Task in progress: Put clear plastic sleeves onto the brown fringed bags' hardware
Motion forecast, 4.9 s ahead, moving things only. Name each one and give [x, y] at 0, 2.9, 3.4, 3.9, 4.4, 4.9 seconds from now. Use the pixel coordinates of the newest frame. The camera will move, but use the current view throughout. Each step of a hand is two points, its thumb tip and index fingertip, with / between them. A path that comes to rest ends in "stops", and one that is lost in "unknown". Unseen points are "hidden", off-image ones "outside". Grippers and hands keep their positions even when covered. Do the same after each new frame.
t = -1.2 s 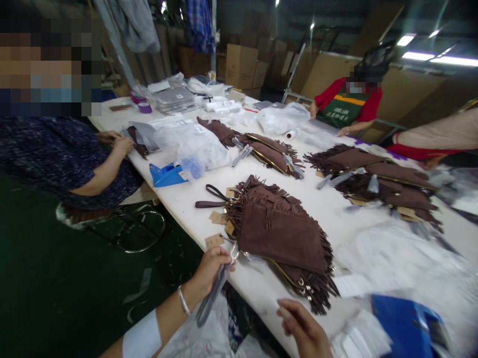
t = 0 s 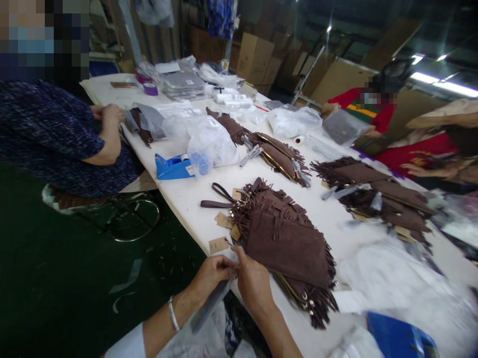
long clear plastic sleeve: [212, 301] hidden hidden [220, 305] [217, 312] [218, 307]

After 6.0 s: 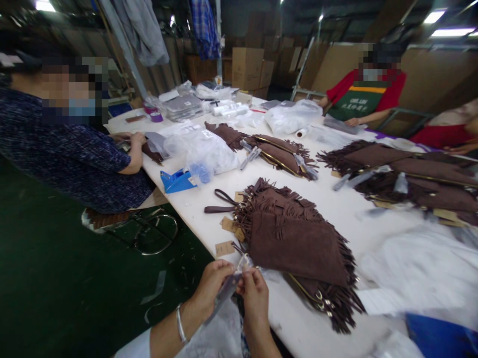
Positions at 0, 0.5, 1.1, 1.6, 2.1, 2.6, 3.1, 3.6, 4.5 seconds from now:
long clear plastic sleeve: [224, 295] [225, 293] [227, 292] [231, 286] [226, 298] [226, 301] [225, 300] [224, 303] [223, 306]

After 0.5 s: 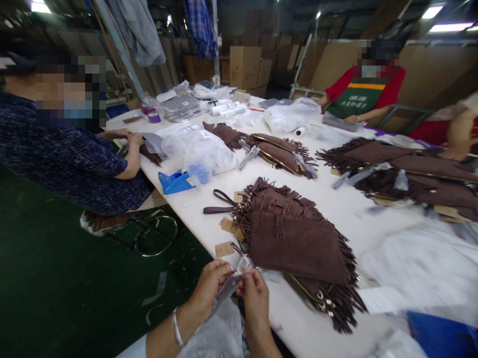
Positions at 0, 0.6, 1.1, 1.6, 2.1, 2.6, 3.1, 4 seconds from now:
long clear plastic sleeve: [225, 294] [227, 293] [230, 288] [226, 300] [226, 303] [225, 302] [224, 305] [223, 308]

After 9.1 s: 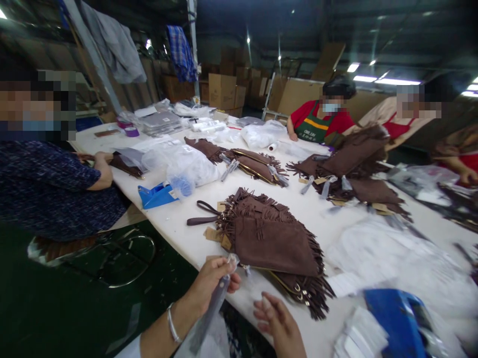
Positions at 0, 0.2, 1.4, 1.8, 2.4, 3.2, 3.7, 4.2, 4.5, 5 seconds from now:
brown fringed bag: [273, 242] [274, 239] [372, 266] outside hidden hidden hidden hidden hidden hidden
long clear plastic sleeve: [211, 311] [212, 309] [353, 316] hidden hidden hidden hidden hidden hidden hidden
brown fringed bag: hidden hidden [294, 224] [294, 224] [277, 222] [270, 236] [271, 237] [271, 240] [276, 242] [260, 239]
right hand: [267, 301]/[263, 295] [282, 266]/[274, 267] [455, 280]/[436, 279] outside [277, 246]/[277, 234] [293, 271]/[282, 258] [292, 269]/[286, 258] [291, 272]/[283, 260] [270, 287]/[264, 270] [221, 284]/[219, 283]

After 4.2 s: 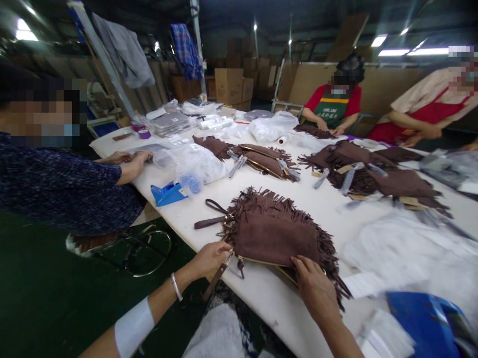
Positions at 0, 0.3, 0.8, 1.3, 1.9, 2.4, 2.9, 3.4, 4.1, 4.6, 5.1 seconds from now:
brown fringed bag: [278, 237] [284, 239] [267, 236] [271, 238] [275, 239] stops
small clear plastic sleeve: hidden hidden hidden hidden hidden outside outside outside [284, 338] [235, 308] [207, 295]
left hand: [230, 255]/[232, 254] [240, 250]/[237, 259] [237, 251]/[234, 249] unknown
right hand: [300, 270]/[292, 257] [277, 284]/[271, 267] [228, 279]/[226, 278] outside outside outside outside outside [302, 338]/[301, 350] [244, 298]/[246, 309] [221, 272]/[226, 279]

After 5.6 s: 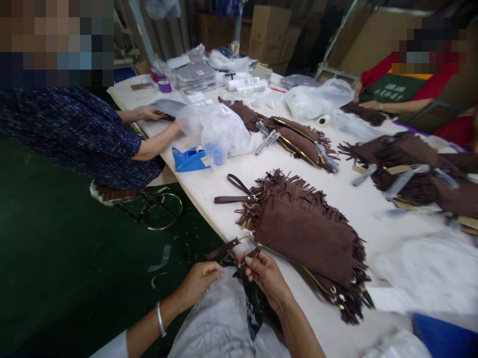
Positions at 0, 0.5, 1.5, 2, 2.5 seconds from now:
small clear plastic sleeve: [229, 271] [234, 270] [238, 269] [245, 273] [248, 271]
left hand: [226, 273]/[227, 279] [228, 271]/[232, 274] [238, 272]/[239, 275] [246, 268]/[248, 278] [252, 266]/[251, 270]
right hand: [248, 258]/[246, 255] [248, 256]/[248, 255] [246, 257]/[247, 256] [252, 257]/[250, 266] [253, 257]/[253, 268]

